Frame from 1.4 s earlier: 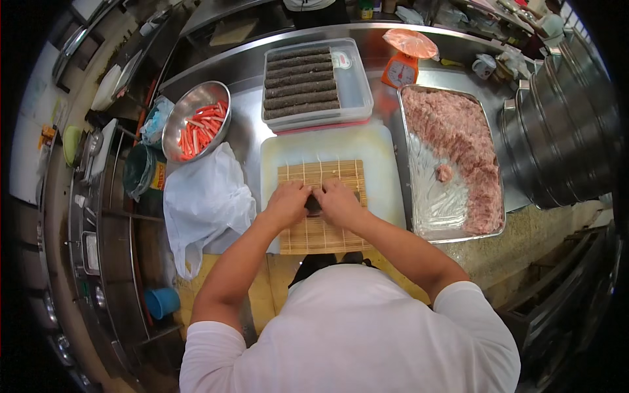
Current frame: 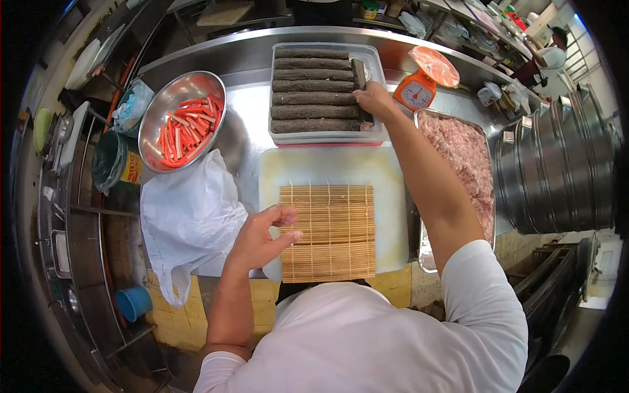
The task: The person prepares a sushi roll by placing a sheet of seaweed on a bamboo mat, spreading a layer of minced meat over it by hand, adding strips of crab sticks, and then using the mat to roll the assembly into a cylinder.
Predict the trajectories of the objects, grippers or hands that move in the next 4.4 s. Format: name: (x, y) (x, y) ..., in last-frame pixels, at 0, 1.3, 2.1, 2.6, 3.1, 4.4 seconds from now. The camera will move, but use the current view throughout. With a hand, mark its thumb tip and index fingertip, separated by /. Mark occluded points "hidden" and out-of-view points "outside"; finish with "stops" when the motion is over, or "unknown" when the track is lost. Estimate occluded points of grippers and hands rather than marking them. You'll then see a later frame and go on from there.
bamboo rolling mat: (327, 233) (327, 233) (321, 226) (336, 222) stops
left hand: (299, 234)/(295, 212) (306, 230)/(304, 214) (278, 228)/(272, 219) (287, 231)/(286, 217) (234, 287)/(233, 270) (199, 225)/(182, 212)
right hand: (353, 92)/(360, 96) (361, 243)/(369, 232) (360, 224)/(366, 220) (368, 210)/(375, 209) (287, 247)/(286, 235) (212, 247)/(203, 217)

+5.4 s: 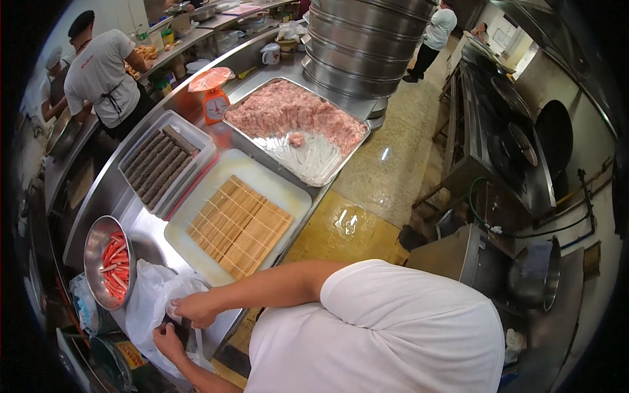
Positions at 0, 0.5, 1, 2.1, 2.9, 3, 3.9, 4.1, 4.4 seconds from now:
left hand: (169, 323)/(164, 324) (171, 315)/(151, 320) (166, 319)/(156, 316) (188, 342)/(166, 329) (182, 331)/(174, 324) (176, 326)/(163, 318) (174, 319)/(175, 319) (170, 319)/(172, 319) (169, 324)/(170, 325)
right hand: (197, 326)/(179, 315) (203, 331)/(190, 320) (205, 330)/(196, 320) (208, 334)/(202, 325) (206, 325)/(194, 317) (199, 314)/(185, 302) (166, 308)/(173, 311) (179, 316)/(173, 310) (182, 317)/(165, 310)

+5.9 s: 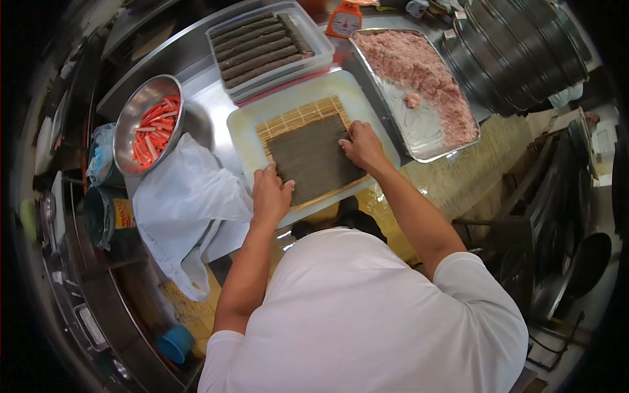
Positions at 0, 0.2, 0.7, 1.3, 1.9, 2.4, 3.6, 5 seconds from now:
portion of minced meat: hidden hidden hidden hidden (398, 126) (400, 141) (403, 142) (413, 127)
left hand: (290, 184)/(273, 165) (284, 183)/(269, 167) (293, 191)/(283, 182) (295, 190)/(284, 180) (294, 191)/(284, 182) (292, 191)/(282, 182) (291, 187)/(283, 179) (289, 188)/(278, 180)
right hand: (342, 142)/(353, 131) (347, 137)/(355, 127) (444, 136)/(444, 135) (434, 117)/(437, 115) (399, 113)/(398, 112) (416, 117)/(421, 118) (393, 136)/(403, 139) (399, 116)/(401, 125)

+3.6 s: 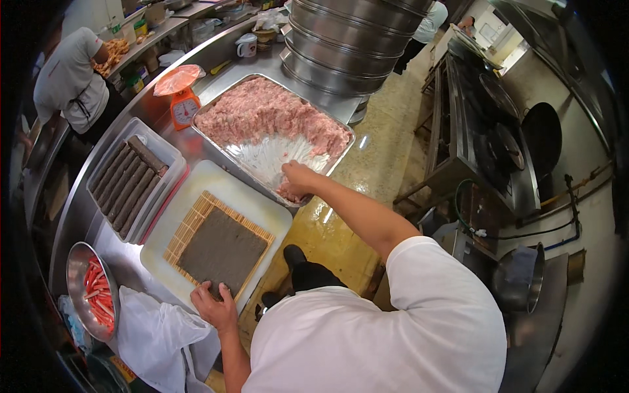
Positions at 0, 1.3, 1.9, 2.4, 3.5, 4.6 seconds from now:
portion of minced meat: (291, 187) (285, 175) (179, 71) (177, 80) stops
right hand: (277, 189)/(289, 183) (268, 172)/(275, 178) (172, 74)/(180, 59) (193, 89)/(195, 83) (222, 126)/(218, 123) (181, 64)/(181, 59)

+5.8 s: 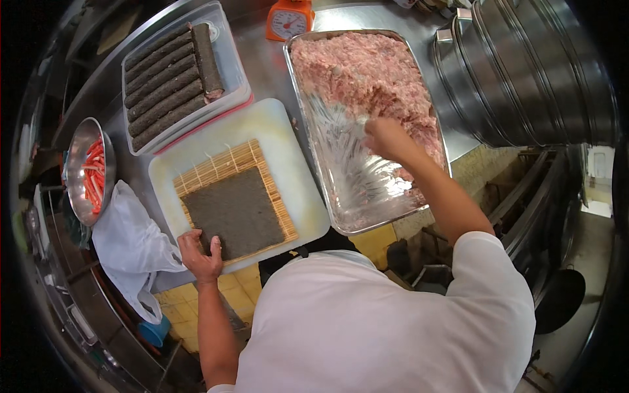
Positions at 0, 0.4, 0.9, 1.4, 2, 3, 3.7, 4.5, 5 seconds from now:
portion of minced meat: outside outside outside outside outside (225, 180) (236, 218) (223, 234) (232, 225)
left hand: (213, 237)/(200, 235) (213, 237)/(200, 233) (207, 236)/(195, 233) (206, 237)/(196, 233) (216, 237)/(201, 233) (211, 239)/(203, 231) (243, 235)/(224, 200) (222, 213)/(222, 199) (220, 228)/(217, 219)
right hand: (366, 140)/(367, 137) (334, 183)/(328, 179) (344, 112)/(345, 111) (326, 149)/(324, 146) outside (225, 197)/(213, 167) (248, 226)/(230, 208) (224, 250)/(190, 229) (239, 229)/(226, 216)

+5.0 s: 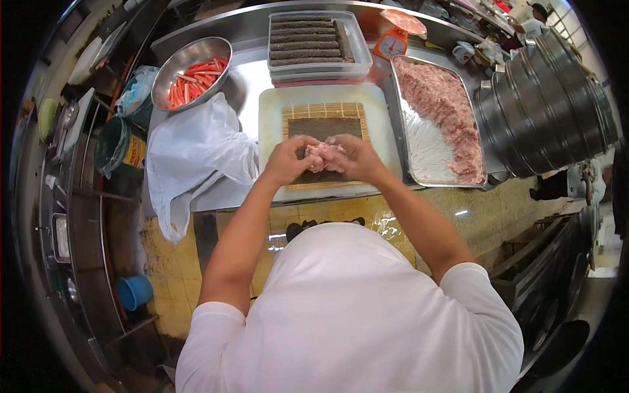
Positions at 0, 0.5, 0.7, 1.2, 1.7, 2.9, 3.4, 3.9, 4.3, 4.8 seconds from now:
left hand: (314, 153)/(314, 145) (324, 159)/(321, 139) (320, 155)/(319, 144) (316, 178)/(315, 142) (323, 178)/(319, 140) (320, 170)/(315, 140) (317, 170)/(314, 139) (316, 171)/(315, 139) (312, 173)/(314, 139) (307, 170)/(311, 133)
right hand: (332, 158)/(326, 144) (333, 167)/(323, 150) (335, 163)/(329, 145) (331, 167)/(329, 144) (326, 164)/(323, 147) (342, 168)/(336, 145) (337, 174)/(347, 144) (334, 183)/(347, 146) (325, 192)/(332, 150) (308, 193)/(311, 158)

